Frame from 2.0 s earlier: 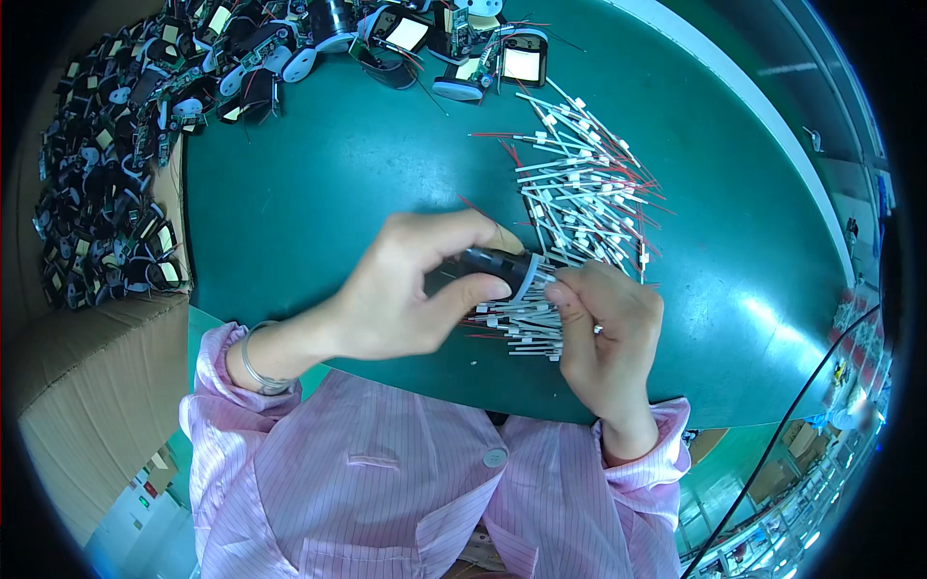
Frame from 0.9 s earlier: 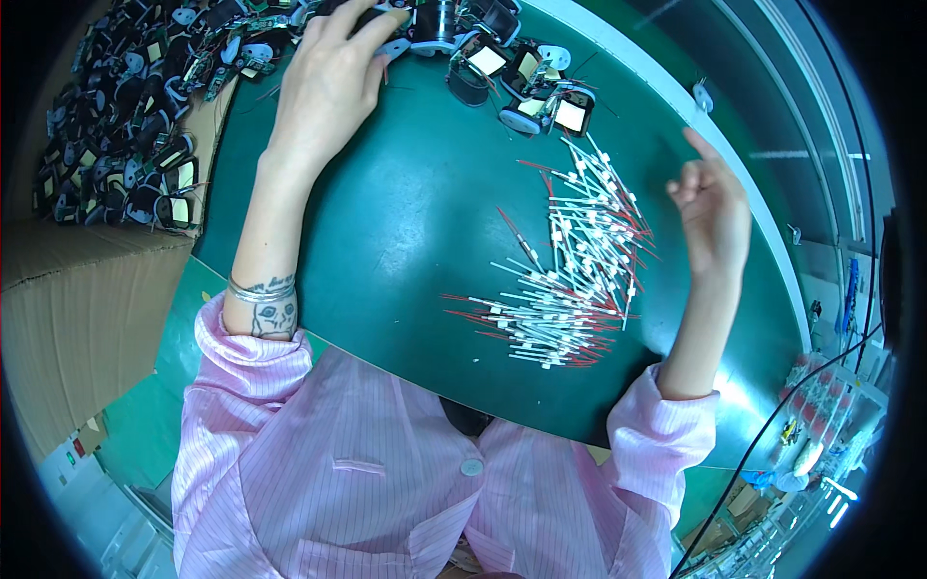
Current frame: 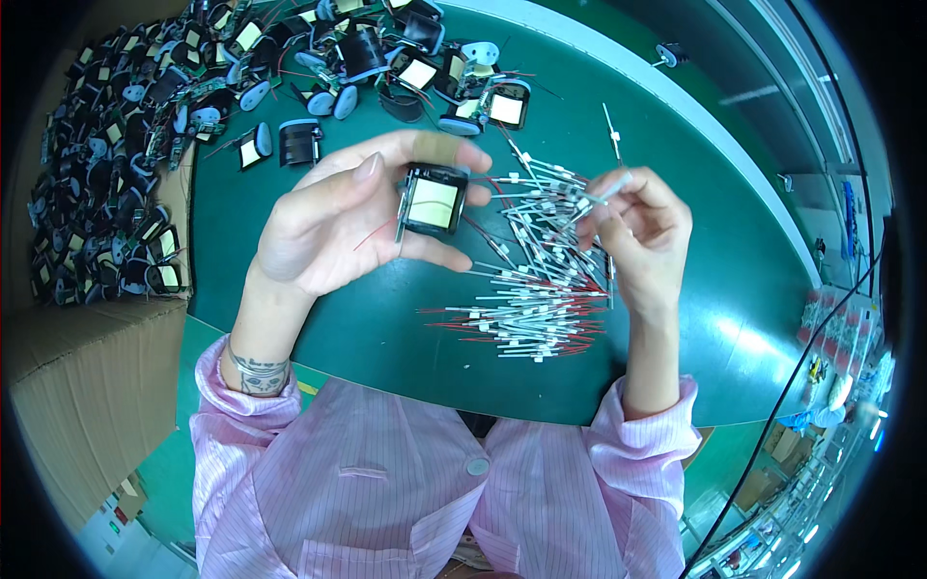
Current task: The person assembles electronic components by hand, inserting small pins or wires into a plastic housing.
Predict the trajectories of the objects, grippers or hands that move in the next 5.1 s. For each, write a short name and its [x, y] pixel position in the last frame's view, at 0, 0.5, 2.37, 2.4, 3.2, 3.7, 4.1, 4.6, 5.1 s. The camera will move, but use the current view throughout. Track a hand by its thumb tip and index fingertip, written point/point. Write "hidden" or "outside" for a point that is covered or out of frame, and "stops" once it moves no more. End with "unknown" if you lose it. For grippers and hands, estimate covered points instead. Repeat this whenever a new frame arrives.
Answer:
black housing with gray cap: [433, 200] [463, 239] [529, 259] [531, 260] [540, 261] [541, 263] [544, 264] [519, 266] [518, 253]
white cable with red leads: [603, 198] [555, 265] [618, 271] [620, 274] [606, 280] [602, 283] [595, 283] [557, 267] [554, 261]
left hand: [384, 159]/[466, 144] [483, 264]/[496, 262] [504, 297]/[524, 241] [504, 299]/[524, 243] [507, 304]/[526, 253] [509, 301]/[526, 258] [509, 302]/[525, 261] [496, 297]/[523, 254] [484, 291]/[506, 247]
right hand: [590, 209]/[590, 191] [560, 276]/[566, 260] [553, 292]/[563, 282] [551, 295]/[563, 284] [541, 301]/[557, 286] [544, 305]/[559, 286] [535, 305]/[552, 283] [543, 302]/[542, 277] [546, 289]/[546, 279]

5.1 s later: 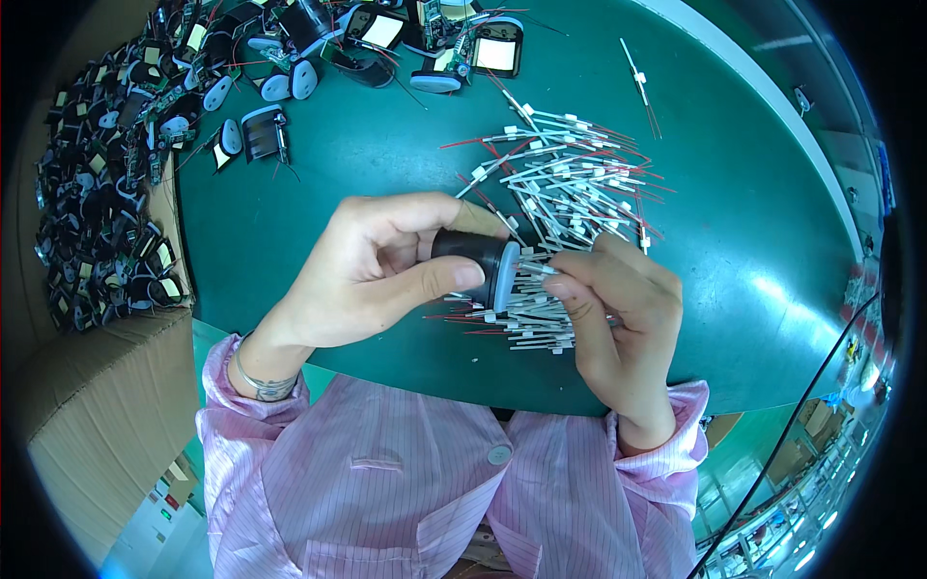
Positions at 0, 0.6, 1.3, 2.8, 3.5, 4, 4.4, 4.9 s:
black housing with gray cap: [475, 269] [522, 253] [635, 43] outside stops
black housing with gray cap: [265, 133] [265, 133] hidden [429, 264] [448, 243] [443, 241] [480, 272] [486, 279]
white cable with red leads: [540, 269] [557, 265] [672, 72] [784, 13] stops
white cable with red leads: [640, 78] [640, 78] [640, 78] [549, 294] [525, 301] [569, 312] [617, 299] [599, 332]
left hand: [473, 287]/[499, 229] [498, 291]/[511, 252] [288, 111]/[245, 101] [481, 289]/[482, 289] [480, 306]/[477, 307] [478, 298]/[485, 289] [490, 283]/[501, 195] [491, 285]/[500, 198]
right hand: [555, 277]/[553, 266] [550, 290]/[550, 286] [689, 73]/[661, 81] [572, 281]/[580, 263] [520, 306]/[522, 266] [524, 302]/[531, 286] [552, 282]/[563, 271] [545, 305]/[562, 293]

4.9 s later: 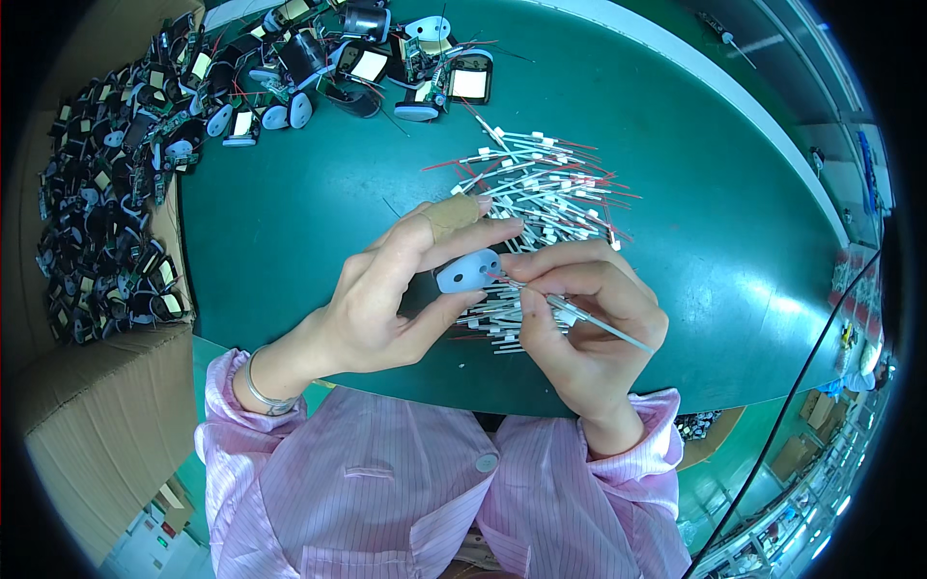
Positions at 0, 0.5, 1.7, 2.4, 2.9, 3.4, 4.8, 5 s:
black housing with gray cap: [465, 274] [477, 274] [454, 282] [454, 266] [444, 272] [504, 150] [635, 3] [635, 3]
black housing with gray cap: [242, 126] [242, 126] [242, 126] [242, 126] [242, 126] hidden [379, 222] [412, 252]
white cable with red leads: [568, 311] [556, 309] [497, 281] [509, 272] [502, 276] [563, 167] [672, 23] [672, 23]
left hand: [472, 286]/[474, 204] [471, 288]/[479, 213] [471, 285]/[484, 245] [453, 294]/[473, 245] [459, 286]/[467, 262] [271, 123]/[261, 112] [394, 221]/[414, 213] [457, 268]/[459, 246]
right hand: [521, 298]/[534, 284] [515, 295]/[524, 282] [513, 291]/[507, 262] [522, 280]/[524, 268] [526, 301]/[516, 278] [599, 161]/[585, 172] [559, 240]/[555, 233] [553, 246]/[558, 249]

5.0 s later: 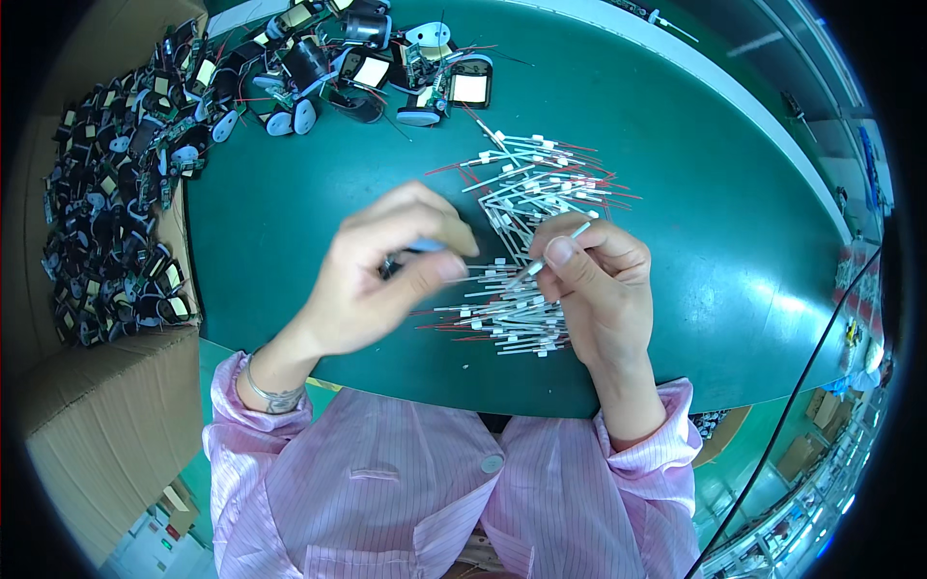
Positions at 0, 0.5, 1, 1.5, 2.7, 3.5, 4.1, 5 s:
black housing with gray cap: [416, 253] [432, 281] [427, 284] [458, 269] [474, 297] [479, 292] [465, 267] [460, 266]
white cable with red leads: [542, 262] [503, 282] [547, 265] [587, 236] [559, 313] [544, 319] [530, 282] [503, 266]
left hand: [460, 269]/[462, 247] [477, 297]/[477, 293] [469, 298]/[468, 294] [478, 294]/[493, 220] [483, 317]/[511, 232] [483, 307]/[512, 222] [477, 289]/[498, 222] [461, 291]/[475, 255]
right hand: [554, 247]/[559, 250] [516, 276]/[511, 266] [507, 290]/[503, 263] [533, 259]/[536, 241] [514, 309]/[520, 302] [508, 304]/[524, 293] [519, 296]/[524, 263] [515, 284]/[514, 275]

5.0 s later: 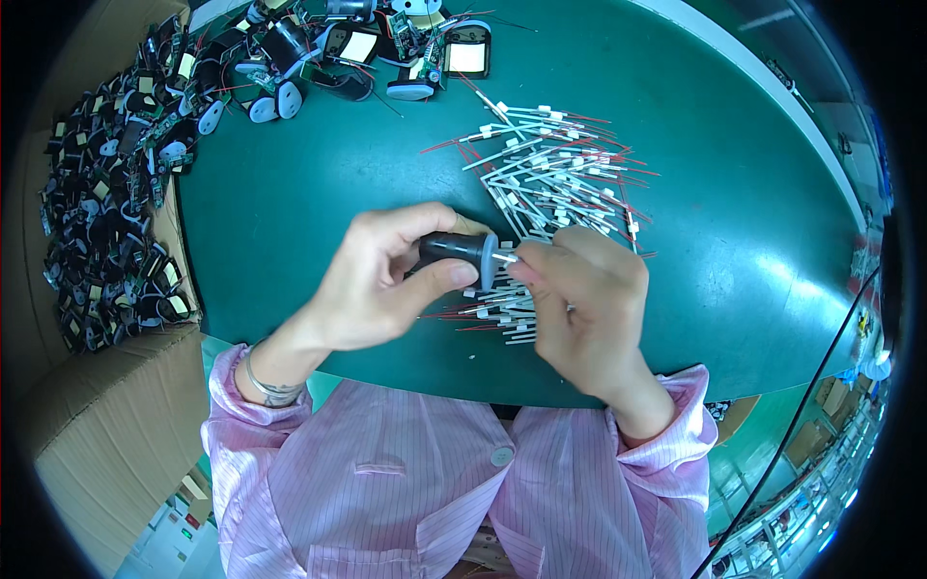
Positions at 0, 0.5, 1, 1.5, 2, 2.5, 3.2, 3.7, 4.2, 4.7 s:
black housing with gray cap: [458, 258] [454, 259] outside outside outside outside outside hidden hidden hidden
black housing with gray cap: [262, 109] [262, 109] [286, 130] [316, 157] [362, 199] [403, 251] [365, 218] [401, 256] [403, 262] [402, 267]
white cable with red leads: [505, 258] [504, 260] [627, 25] [604, 12] [604, 12] [604, 12] [605, 6] hidden hidden hidden
white cable with red leads: hidden hidden hidden hidden [536, 255] [531, 255] [449, 190] [496, 248] [513, 262] [536, 273]
left hand: [463, 282]/[477, 242] [473, 276]/[483, 230] [261, 115]/[253, 81] [281, 124]/[269, 85] [339, 166]/[381, 151] [458, 271]/[466, 261] [431, 231]/[431, 231] [455, 264]/[461, 259] [454, 282]/[461, 276] [461, 278]/[466, 273]
right hand: [521, 274]/[519, 265] [520, 266]/[520, 258] [670, 51]/[618, 44] [525, 270]/[507, 248] [564, 237]/[560, 221] [555, 251]/[556, 228] [617, 35]/[604, 27] [501, 272]/[490, 235] [526, 268]/[514, 245] [487, 281]/[486, 266]

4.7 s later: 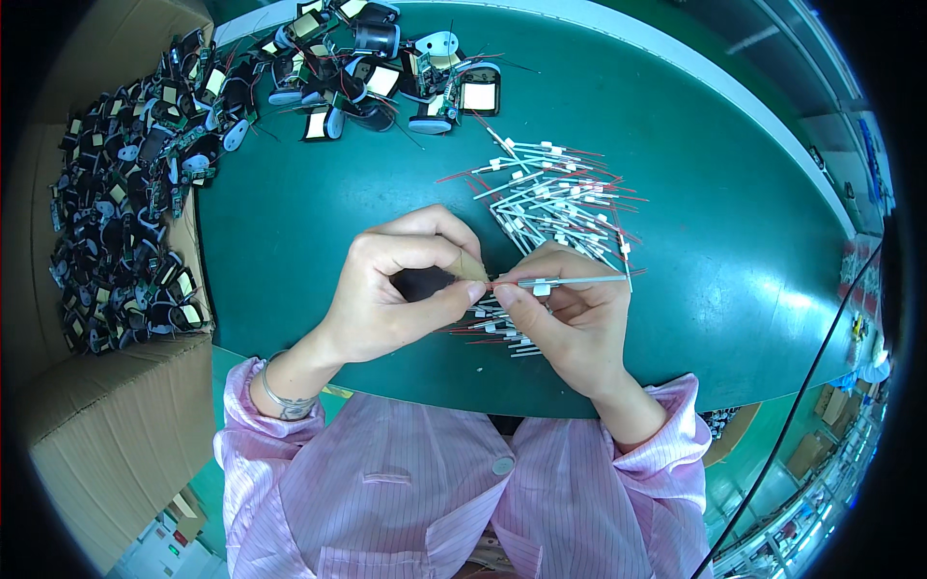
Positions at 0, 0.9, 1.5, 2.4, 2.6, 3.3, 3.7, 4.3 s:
black housing with gray cap: [422, 282] [422, 213] [401, 195] [451, 232] [500, 253] [502, 276] stops
white cable with red leads: [542, 287] [606, 244] [622, 242] [617, 236] [627, 247] [589, 301] [585, 307] [575, 317]
left hand: [475, 292]/[480, 287] [422, 223]/[432, 140] [391, 201]/[413, 140] [475, 246]/[481, 195] [491, 256]/[506, 209] [482, 265]/[504, 218] stops
right hand: [499, 294]/[498, 281] [562, 253]/[560, 239] [581, 251]/[580, 239] [581, 242]/[572, 230] [587, 245]/[585, 235] [552, 287]/[557, 282] [546, 293]/[560, 283] [541, 297]/[556, 292]

